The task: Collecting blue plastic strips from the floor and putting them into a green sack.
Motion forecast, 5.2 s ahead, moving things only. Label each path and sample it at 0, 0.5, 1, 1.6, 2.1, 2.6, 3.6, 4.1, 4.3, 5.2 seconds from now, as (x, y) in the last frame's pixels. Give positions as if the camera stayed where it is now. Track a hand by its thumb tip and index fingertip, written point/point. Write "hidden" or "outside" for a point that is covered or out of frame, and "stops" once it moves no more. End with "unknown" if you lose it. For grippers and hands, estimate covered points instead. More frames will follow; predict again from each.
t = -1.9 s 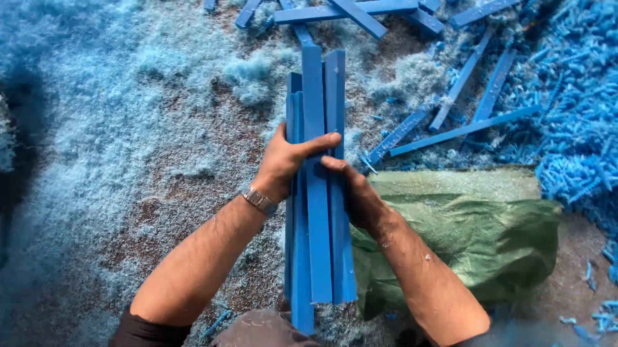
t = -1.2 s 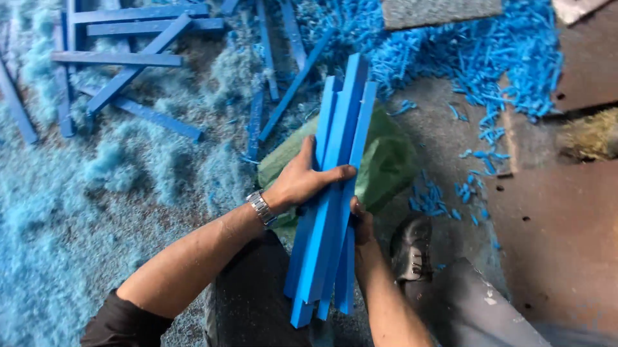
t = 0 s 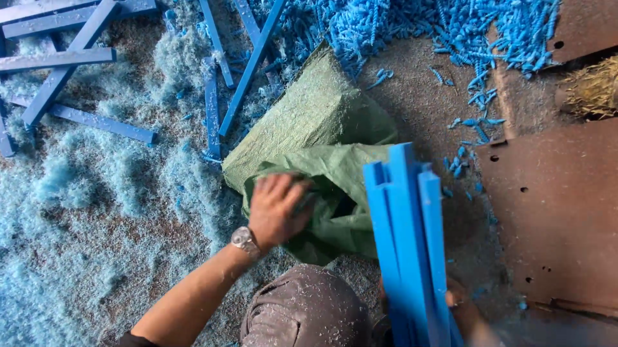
green woven sack: (314, 154) (320, 144) (323, 150) (329, 151) (329, 155) (324, 150) (319, 148) (330, 175) (336, 178) (417, 129)
bundle of blue plastic strips: (413, 255) (370, 274) (397, 285) (362, 277) (347, 295) (351, 240) (296, 189) (304, 208) (288, 201) (300, 120)
left hand: (313, 209)/(308, 180) (309, 166)/(301, 151) (344, 199)/(343, 181) (354, 197)/(343, 190) (350, 235)/(349, 216) (348, 220)/(350, 201) (242, 151)/(251, 154) (218, 121)/(224, 126) (253, 171)/(236, 166) (149, 103)/(147, 107)
right hand: (450, 290)/(395, 259) (391, 289)/(372, 288) (413, 272)/(368, 272) (382, 242)/(349, 233) (365, 251)/(328, 248) (399, 179)/(374, 165) (365, 179)/(355, 166) (383, 266)/(408, 260) (406, 273)/(424, 262) (568, 217)/(566, 192)

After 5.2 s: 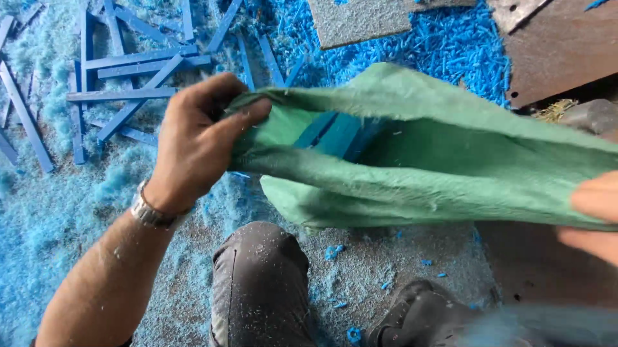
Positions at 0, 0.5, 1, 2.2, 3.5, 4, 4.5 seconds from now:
green woven sack: (415, 154) (420, 191) (429, 191) hidden hidden hidden hidden
bundle of blue plastic strips: (333, 135) (374, 180) hidden hidden hidden hidden hidden
bundle of blue plastic strips: hidden hidden hidden (257, 159) (140, 192) (122, 174) (136, 128)
pair of blue plastic strips: (147, 62) (147, 62) (147, 62) (147, 62) (147, 62) (143, 85) hidden
left hand: (263, 102)/(256, 106) (326, 172)/(322, 170) (462, 259)/(450, 249) (260, 177)/(247, 171) (128, 180)/(138, 182) (146, 151)/(135, 152) (147, 131)/(158, 128)
right hand: (540, 236)/(536, 215) (511, 263)/(512, 239) (516, 246)/(523, 235) (190, 144)/(185, 125) (179, 125)/(175, 104) (159, 98)/(162, 80) (148, 141)/(158, 116)

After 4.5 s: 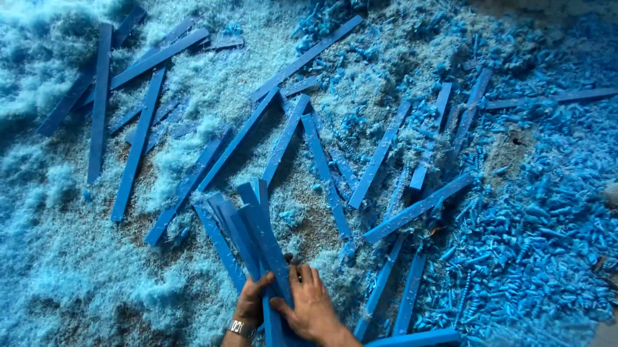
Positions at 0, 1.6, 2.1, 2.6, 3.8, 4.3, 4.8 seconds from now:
bundle of blue plastic strips: (261, 255) hidden hidden outside outside outside outside
pair of blue plastic strips: (218, 162) (201, 161) (141, 136) (240, 137) hidden hidden hidden
left hand: (271, 272)/(277, 257) (198, 184)/(183, 171) (145, 148)/(124, 138) (250, 180)/(259, 165) outside outside outside

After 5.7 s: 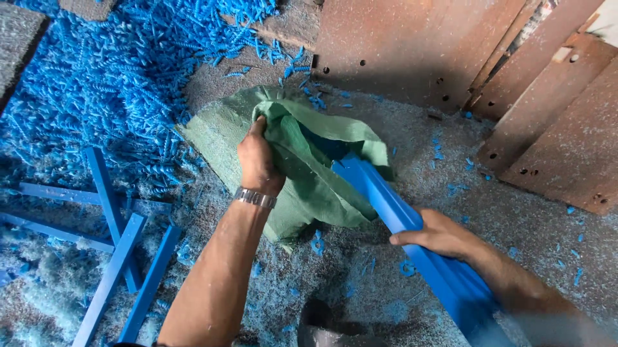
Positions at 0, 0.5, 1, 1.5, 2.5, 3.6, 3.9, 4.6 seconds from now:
green woven sack: (290, 164) (252, 223) (170, 338) (200, 306) outside outside outside outside
bundle of blue plastic strips: (420, 246) (363, 238) (333, 262) (354, 218) (299, 310) outside outside outside
left hand: (258, 119)/(271, 117) (126, 241)/(146, 210) outside outside outside outside outside outside
right hand: (394, 242)/(398, 229) (322, 243)/(349, 221) (265, 297)/(245, 244) (316, 237)/(302, 216) outside/(332, 273) outside/(134, 346) outside outside

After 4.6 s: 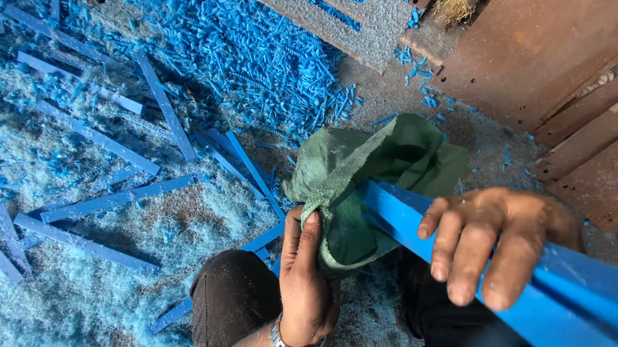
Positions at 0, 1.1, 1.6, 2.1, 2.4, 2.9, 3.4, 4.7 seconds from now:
green woven sack: (362, 183) (344, 198) (364, 196) (370, 192) (365, 189) (362, 191) (405, 179) (339, 268)
bundle of blue plastic strips: (488, 265) (359, 216) (365, 195) (354, 189) (361, 173) (386, 177) hidden (342, 273)
left hand: (310, 220)/(320, 211) (256, 204)/(265, 199) (305, 224)/(309, 228) (300, 217)/(305, 221) (292, 217)/(298, 219) (291, 214)/(295, 219) (291, 212)/(293, 217) (262, 268)/(260, 280)
right hand: (560, 292)/(501, 300) (404, 234)/(384, 201) (410, 208)/(413, 203) (385, 215)/(378, 180) (379, 206)/(384, 173) (443, 143)/(448, 134) unknown

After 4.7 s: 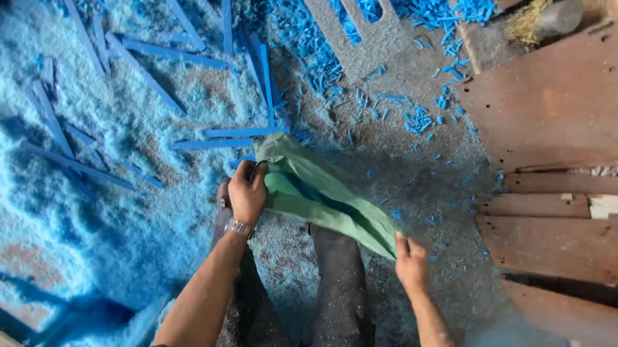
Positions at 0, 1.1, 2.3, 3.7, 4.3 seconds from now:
green woven sack: (323, 193) (300, 174) (294, 215) (300, 211) (348, 172)
bundle of blue plastic strips: (323, 198) (314, 197) hidden hidden (336, 180)
left hand: (263, 167)/(259, 173) (239, 199)/(241, 205) (253, 285)/(253, 292) (274, 249)/(286, 248) (284, 198)/(299, 197)
right hand: (408, 233)/(403, 242) (315, 202)/(316, 191) (358, 202)/(359, 190) (378, 261)/(373, 255) (425, 201)/(416, 197)

